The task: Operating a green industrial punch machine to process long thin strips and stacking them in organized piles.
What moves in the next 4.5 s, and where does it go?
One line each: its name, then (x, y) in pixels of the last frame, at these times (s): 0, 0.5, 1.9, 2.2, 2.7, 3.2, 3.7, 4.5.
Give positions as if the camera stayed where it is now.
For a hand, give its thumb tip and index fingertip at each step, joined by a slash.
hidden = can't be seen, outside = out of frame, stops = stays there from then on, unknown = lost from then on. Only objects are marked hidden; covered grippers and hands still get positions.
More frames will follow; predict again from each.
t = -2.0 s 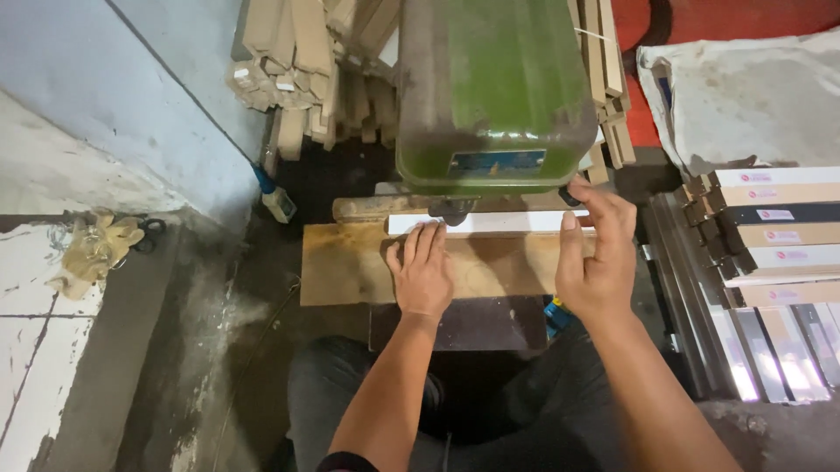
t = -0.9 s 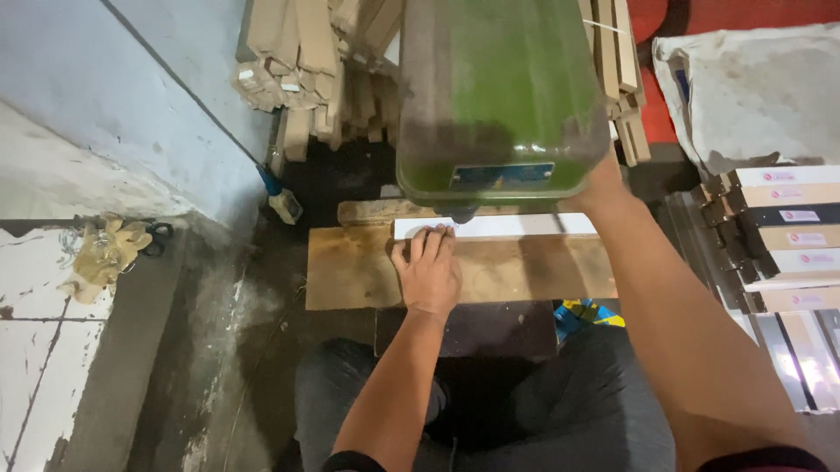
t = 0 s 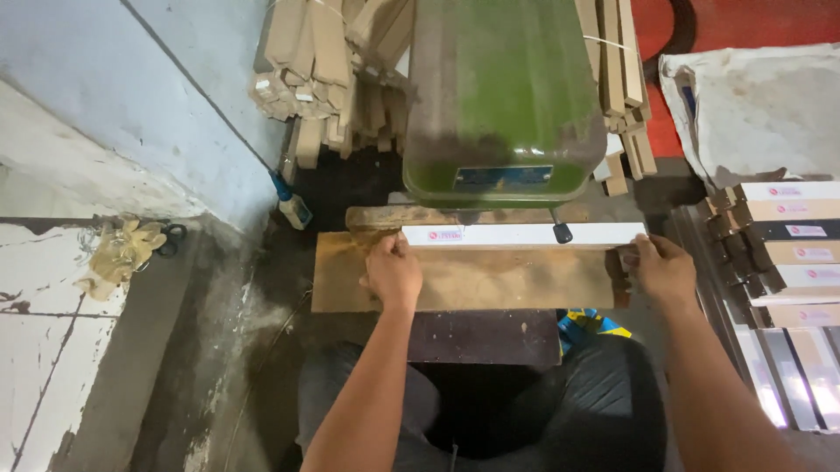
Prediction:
long white strip with pink label: (522, 235) (569, 239) (568, 235) stops
machine feed lever with black knobs: (560, 229) (560, 229) (560, 236) (590, 219) (597, 197) (581, 210) (594, 193) (548, 222)
left hand: (399, 238)/(410, 251) (447, 239)/(451, 236) stops
right hand: (643, 236)/(638, 243) (694, 249)/(682, 258) (533, 153)/(525, 169) (566, 100)/(552, 96) (599, 217)/(594, 180) (585, 233)/(584, 211) (594, 200)/(593, 183) (570, 146)/(560, 147)

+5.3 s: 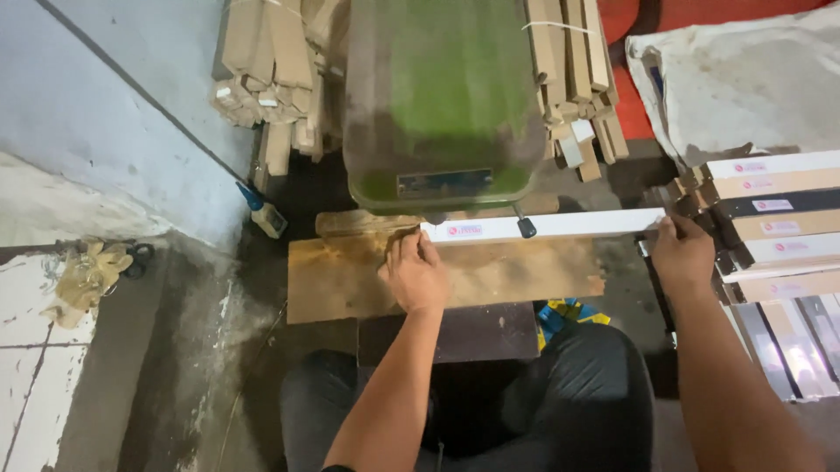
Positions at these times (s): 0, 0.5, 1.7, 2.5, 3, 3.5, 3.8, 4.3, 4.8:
long white strip with pink label: (542, 226) (423, 246) (383, 238) stops
machine feed lever with black knobs: (525, 224) (525, 224) (525, 224) (516, 226) (507, 228) (537, 205) (539, 203) (551, 178) (521, 226)
left hand: (421, 239)/(423, 241) (298, 265)/(301, 265) (400, 255)/(397, 235) (416, 263)/(416, 236) (419, 265)/(415, 235) (421, 267)/(422, 236) stops
right hand: (668, 223)/(662, 223) (543, 246)/(548, 240) (544, 227)/(532, 242) (509, 95)/(504, 93) (546, 101)/(539, 87) (541, 224)/(536, 200) (541, 222)/(538, 199) (547, 192)/(546, 179) (532, 103)/(538, 72)

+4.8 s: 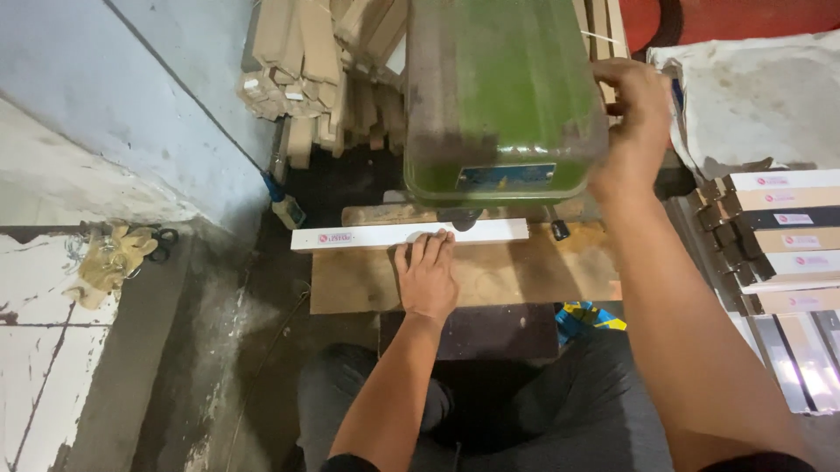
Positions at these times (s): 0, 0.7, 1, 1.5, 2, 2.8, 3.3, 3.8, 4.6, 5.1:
long white strip with pink label: (409, 233) (409, 234) (409, 234) (368, 240) (359, 236) stops
machine feed lever with black knobs: (558, 227) (558, 224) (558, 224) (558, 224) (558, 224) (557, 227) (554, 226) (549, 230) (578, 204) (596, 186)
left hand: (442, 265)/(451, 239) (442, 258)/(451, 238) (372, 248)/(359, 239) (264, 248)/(254, 251) (253, 247)/(244, 248) (447, 256)/(445, 232) (441, 260)/(444, 232) stops
right hand: (577, 107)/(587, 77) (594, 233)/(574, 225) (534, 239)/(538, 240) (487, 243)/(488, 244) (482, 238)/(479, 235) (576, 235)/(564, 248) (519, 132)/(507, 136) (580, 97)/(577, 73) (585, 227)/(577, 205) (592, 190)/(592, 181)

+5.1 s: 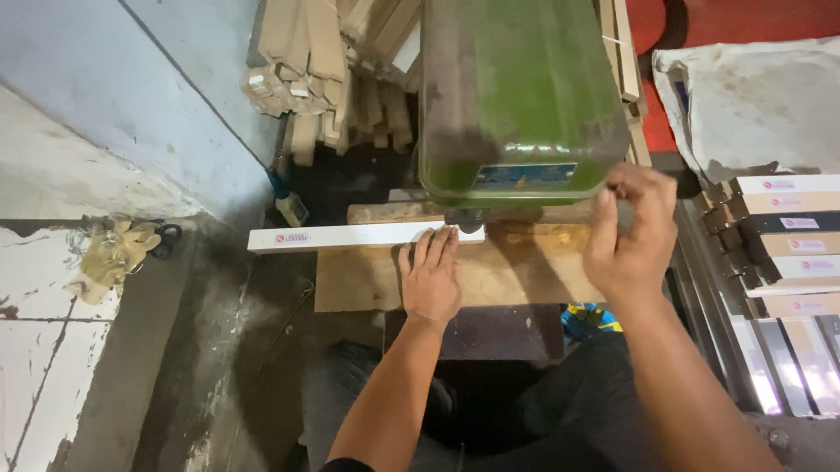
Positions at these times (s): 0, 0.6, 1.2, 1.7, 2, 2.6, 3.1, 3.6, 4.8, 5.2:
long white strip with pink label: (366, 235) (367, 237) (366, 233) (368, 235) (440, 253) (540, 236) (542, 235) (542, 232) stops
machine feed lever with black knobs: (613, 186) (589, 209) (569, 227) (569, 227) (569, 227) (569, 227) (569, 227) (561, 227) (570, 229) (570, 229)
left hand: (451, 261)/(456, 231) (453, 261)/(456, 234) (447, 260)/(452, 231) (281, 237)/(246, 239) (353, 260)/(304, 241) (452, 244)/(444, 222) (449, 245)/(444, 224) (449, 249)/(442, 228) (445, 241)/(438, 220) (439, 238)/(436, 220)
right hand: (609, 190)/(608, 181) (596, 109)/(581, 108) (557, 243)/(548, 246) (482, 237)/(483, 239) (556, 252)/(556, 248) (664, 231)/(666, 232) (617, 219)/(609, 213) (558, 230)/(558, 231) (545, 253)/(542, 229) (548, 244)/(547, 226)

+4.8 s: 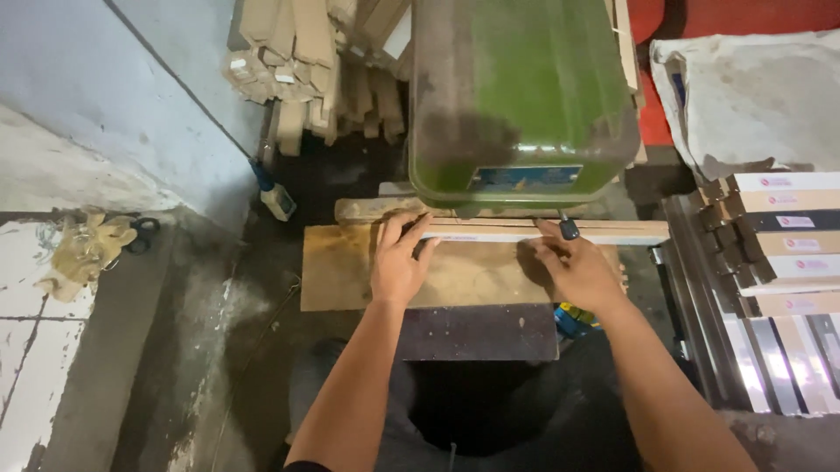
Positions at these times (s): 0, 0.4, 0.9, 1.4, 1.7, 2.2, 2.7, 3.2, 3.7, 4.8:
long white strip with pink label: (539, 231) (537, 225) (538, 226) (539, 225) (540, 226) (523, 234) (398, 241) (384, 237) stops
machine feed lever with black knobs: (567, 227) (567, 227) (550, 221) (586, 219) (570, 229) (566, 226) (566, 226) (566, 226) (566, 226) (587, 216)
left hand: (438, 239)/(431, 217) (432, 235)/(429, 216) (431, 236)/(430, 217) (433, 238)/(430, 220) (432, 236)/(433, 218) (438, 246)/(421, 223) (297, 255)/(278, 231) (455, 247)/(447, 218) stops
right hand: (542, 252)/(538, 226) (544, 243)/(543, 224) (559, 222)/(555, 245) (567, 228)/(556, 231) (589, 228)/(571, 239) (637, 245)/(637, 226) (499, 255)/(502, 229) (485, 247)/(502, 222) (488, 245)/(507, 218) (549, 201)/(549, 201)

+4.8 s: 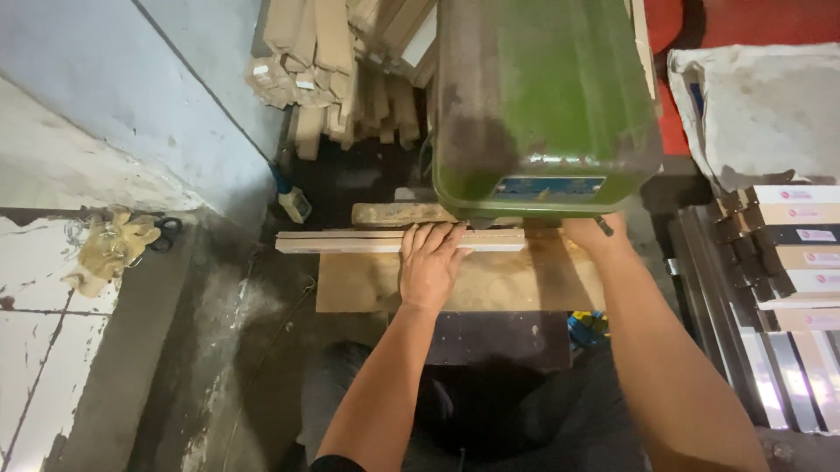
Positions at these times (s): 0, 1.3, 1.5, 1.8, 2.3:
machine feed lever with black knobs: (604, 226) (592, 228) (607, 216) (584, 233) (584, 233)
left hand: (468, 249)/(462, 227) (467, 241)/(465, 223) (466, 241)/(466, 223) (466, 244)/(468, 220) (414, 249)/(411, 215)
right hand: (565, 209)/(565, 210) (554, 219)/(563, 237) (567, 216)/(574, 235) (618, 255)/(597, 284) (668, 417)/(643, 397)

